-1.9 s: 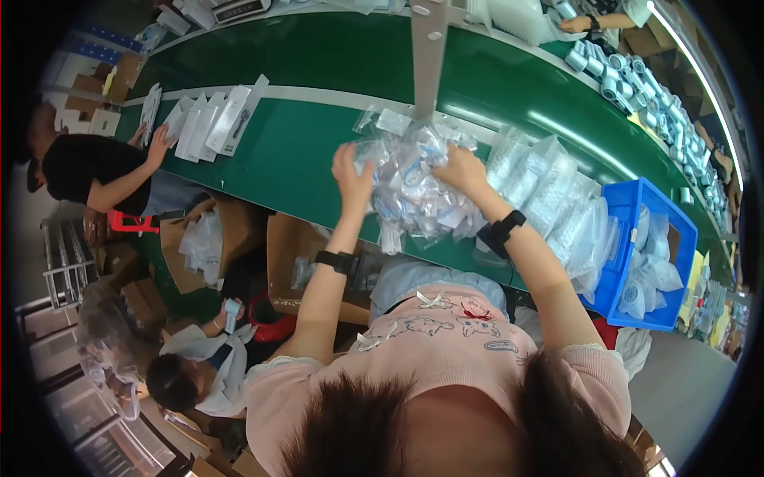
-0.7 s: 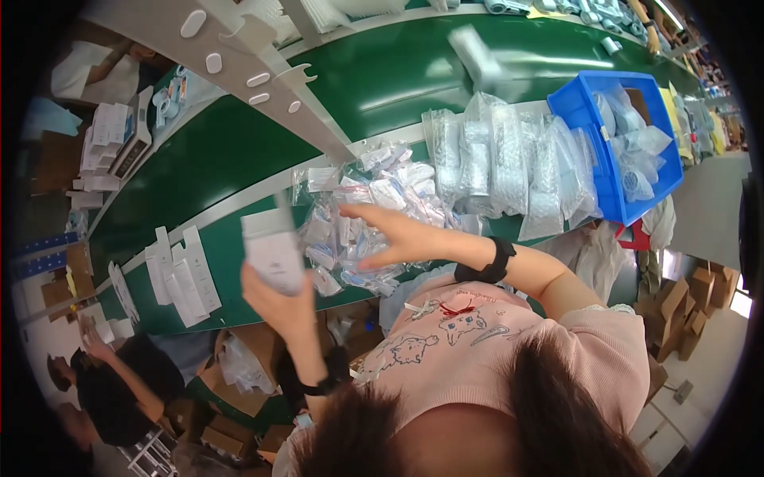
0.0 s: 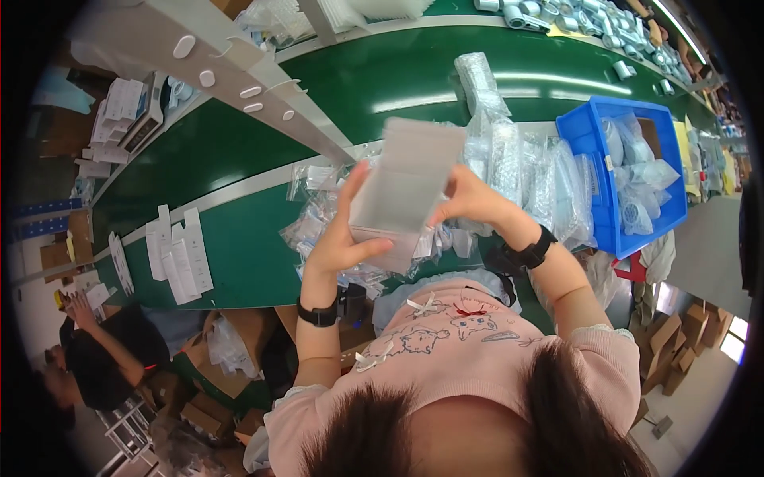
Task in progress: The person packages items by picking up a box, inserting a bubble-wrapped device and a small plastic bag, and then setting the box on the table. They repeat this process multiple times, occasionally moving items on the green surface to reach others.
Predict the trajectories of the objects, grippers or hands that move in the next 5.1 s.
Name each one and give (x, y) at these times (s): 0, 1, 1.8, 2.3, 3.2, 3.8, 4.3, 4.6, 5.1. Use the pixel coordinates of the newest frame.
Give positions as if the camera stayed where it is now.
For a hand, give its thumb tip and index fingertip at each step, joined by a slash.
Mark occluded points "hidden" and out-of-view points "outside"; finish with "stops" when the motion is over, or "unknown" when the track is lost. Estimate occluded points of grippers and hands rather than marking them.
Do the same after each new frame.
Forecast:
white cardboard box: (400, 197) (273, 265) (330, 241) (297, 257) (296, 251) (288, 232) (279, 238) (294, 245) (285, 250)
bubble-wrapped device: (480, 83) (504, 104) (626, 367) (625, 248) (361, 209) (339, 223) hidden hidden hidden
small clear plastic bag: hidden hidden hidden hidden hidden (375, 159) (377, 132) (347, 200) (320, 233)
left hand: (396, 254)/(375, 169) (267, 277)/(241, 237) (300, 235)/(294, 213) (323, 242)/(286, 206) (383, 236)/(330, 226) (349, 243)/(327, 213) (341, 239)/(329, 219) (338, 244)/(330, 239) (316, 232)/(312, 235)
right hand: (427, 222)/(405, 165) (509, 74)/(473, 68) (625, 132)/(622, 129) (635, 140)/(618, 105) (405, 195)/(393, 176) (372, 163)/(364, 149) (387, 124)/(377, 111) (367, 190)/(345, 176) (338, 226)/(328, 229)

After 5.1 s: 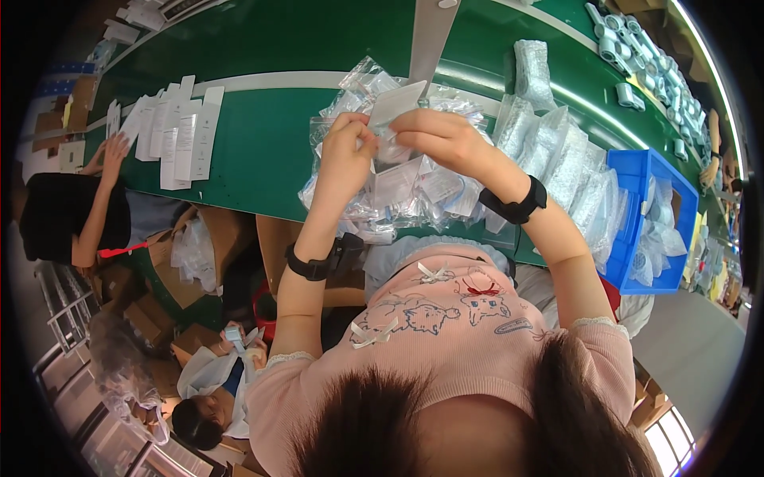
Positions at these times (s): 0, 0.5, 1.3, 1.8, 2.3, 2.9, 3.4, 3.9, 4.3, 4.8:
white cardboard box: (394, 125) (388, 136) outside outside stops
white cardboard box: (199, 135) (199, 135) (199, 135) (232, 135) (289, 159) (320, 122) (441, 135) (330, 126) (295, 133) (307, 137)
bubble-wrapped device: (532, 74) (532, 74) (532, 74) (532, 74) (460, 80) (524, 84) (462, 84) (351, 133) (344, 154) (357, 143)
small clear plastic bag: hidden hidden hidden hidden hidden hidden hidden hidden (331, 99) (406, 91)
left hand: (376, 142)/(370, 143) (370, 140)/(363, 137) (421, 188)/(406, 144) (254, 143)/(227, 117) (297, 162)/(280, 128) (306, 162)/(286, 119) (438, 161)/(384, 115) (383, 162)/(325, 149) (366, 189)/(325, 165) (359, 161)/(350, 157)
right hand: (414, 142)/(405, 138) (406, 170)/(405, 109) (323, 15)/outside (325, 127)/(322, 98) (463, 45)/(478, 26) (545, 57)/(518, 43) (499, 65)/(520, 58) (395, 96)/(386, 80) (343, 105)/(329, 97) (418, 92)/(435, 58)

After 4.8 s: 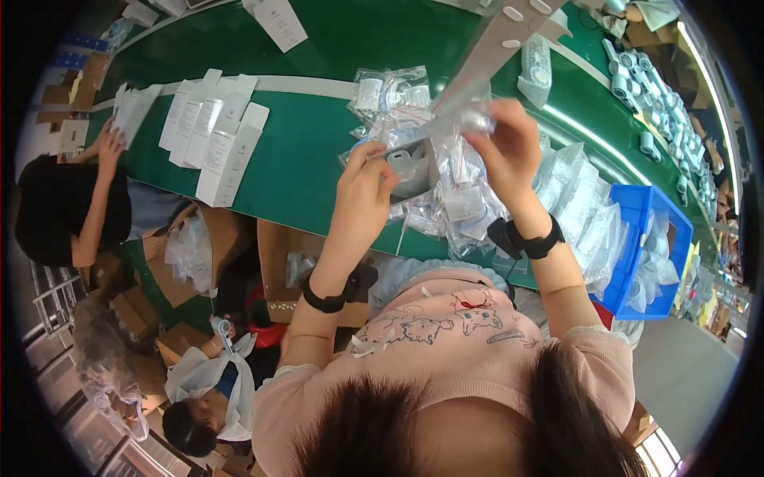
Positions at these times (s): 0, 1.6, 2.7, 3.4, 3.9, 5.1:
white cardboard box: (408, 165) outside (247, 1) stops
white cardboard box: (232, 157) (332, 174) (336, 117) (443, 182) (389, 113) (286, 111)
bubble-wrapped device: (535, 69) hidden (565, 100) (499, 119) (385, 128) hidden
left hand: (395, 181)/(387, 176) (328, 184)/(315, 136) (343, 170)/(309, 119) (458, 191)/(405, 139) (402, 167)/(354, 135) (291, 128)/(286, 129)
right hand: (469, 123)/(494, 95) (364, 28)/outside (535, 43)/(518, 30) (524, 116)/(560, 105) (400, 152)/(397, 113) (327, 150)/(306, 130)

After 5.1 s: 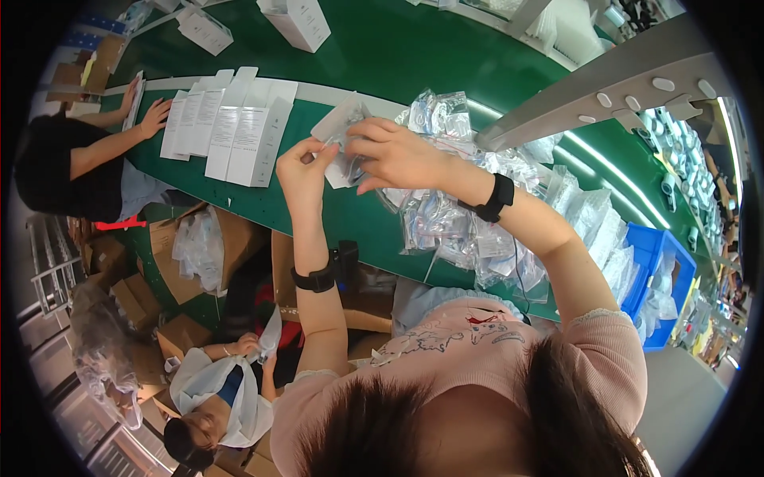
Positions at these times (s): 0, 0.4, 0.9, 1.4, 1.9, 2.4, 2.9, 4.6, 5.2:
white cardboard box: (340, 143) (358, 79) (241, 17) stops
white cardboard box: (263, 134) (263, 134) (351, 161) (344, 187) (406, 169) (494, 193) (491, 225) (415, 182) (429, 30)
bubble-wrapped device: (540, 147) (540, 147) (540, 147) (540, 147) (558, 146) (636, 258) (608, 244) hidden hidden
bubble-wrapped device: hidden hidden hidden hidden hidden (351, 238) (351, 238) (351, 238) (371, 194)
small clear plastic bag: (350, 143) (358, 82) hidden hidden hidden hidden hidden hidden hidden
small clear plastic bag: hidden hidden hidden hidden hidden hidden hidden (418, 166) (430, 18)
left hand: (332, 150)/(326, 151) (273, 143)/(249, 119) (338, 199)/(319, 162) (343, 174)/(327, 150) (405, 199)/(381, 145) (473, 229)/(458, 190) (490, 221)/(456, 195) (398, 184)/(389, 182) (374, 220)/(353, 193)
right hand: (371, 180)/(352, 158) (356, 120)/(386, 43) (406, 101)/(438, 69) (521, 106)/(519, 102) (568, 106)/(561, 98) (616, 199)/(585, 149) (556, 153)/(596, 145) (436, 206)/(422, 186) (400, 49)/(458, 11)

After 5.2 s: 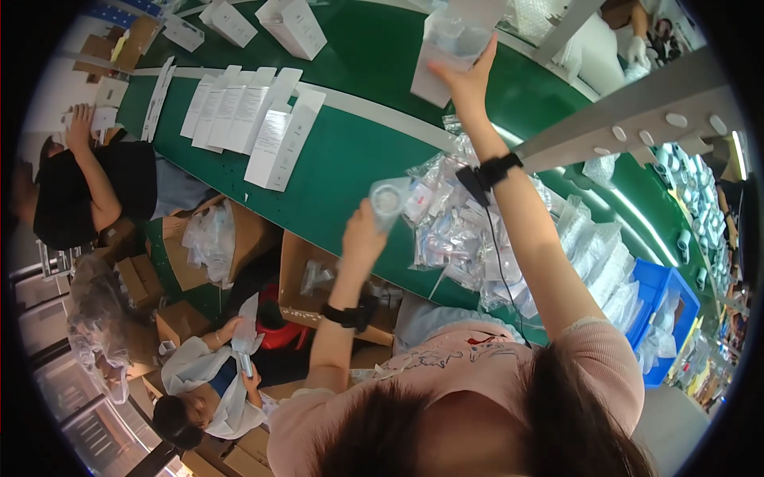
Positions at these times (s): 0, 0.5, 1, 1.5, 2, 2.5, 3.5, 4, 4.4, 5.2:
white cardboard box: (454, 50) (196, 31) stops
white cardboard box: (284, 143) (276, 141) (337, 187) (419, 167) (533, 239) (448, 213) (455, 185) (464, 136) (384, 41) (345, 47)
bubble-wrapped device: (600, 169) (600, 169) (625, 179) (608, 177) (599, 231) (472, 224) (478, 222) hidden hidden hidden
bubble-wrapped device: (384, 205) (411, 208) (411, 208) (411, 208) (411, 208) (411, 208) (411, 208) (411, 208) (381, 210) (603, 315)
small clear plastic bag: hidden hidden (467, 132) (467, 132) (467, 132) (464, 129) (475, 199) hidden hidden hidden
left hand: (385, 231)/(368, 203) (278, 144)/(250, 130) (323, 185)/(305, 156) (399, 227)/(367, 150) (534, 251)/(520, 220) (463, 250)/(427, 225) (454, 212)/(443, 205) (405, 196)/(368, 171) (374, 216)/(356, 197) (602, 324)/(615, 301)
right hand: (426, 67)/(484, 34) (431, 105)/(450, 77) (595, 148)/(602, 138) (630, 169)/(623, 152) (580, 220)/(617, 212) (477, 152)/(466, 128) (482, 251)/(476, 230) (457, 200)/(500, 123) (396, 85)/(445, 46) (610, 310)/(634, 305)

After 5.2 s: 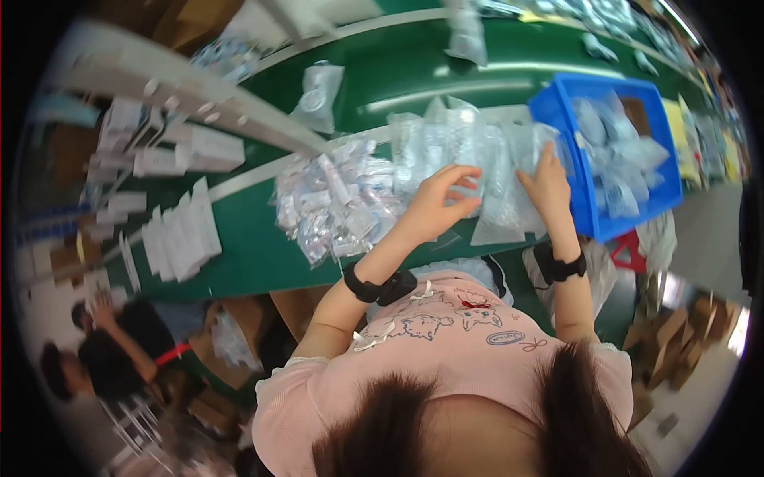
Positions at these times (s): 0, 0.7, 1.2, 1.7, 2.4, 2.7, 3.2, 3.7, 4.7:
white cardboard box: (197, 224) (201, 223) (257, 238) (273, 246) (275, 222) (302, 219) (240, 227) (248, 237) (242, 222)
bubble-wrapped device: (318, 95) (318, 95) (284, 115) (302, 77) (284, 183) (223, 196) (230, 224) (237, 239) hidden
small clear plastic bag: hidden hidden hidden hidden hidden hidden hidden (290, 189) (233, 231)
left hand: (472, 201)/(470, 169) (211, 234)/(185, 228) (273, 257)/(238, 245) (259, 236)/(248, 230) (285, 237)/(250, 215) (315, 222)/(271, 219) (267, 236)/(237, 248) (264, 254)/(249, 246) (249, 237)/(243, 240)
right hand: (519, 173)/(546, 147) (351, 91)/(353, 73) (293, 83)/(301, 77) (324, 45)/(318, 45) (328, 105)/(326, 85) (270, 140)/(287, 102) (283, 195)/(267, 187) (303, 196)/(296, 194) (255, 245)/(245, 245)

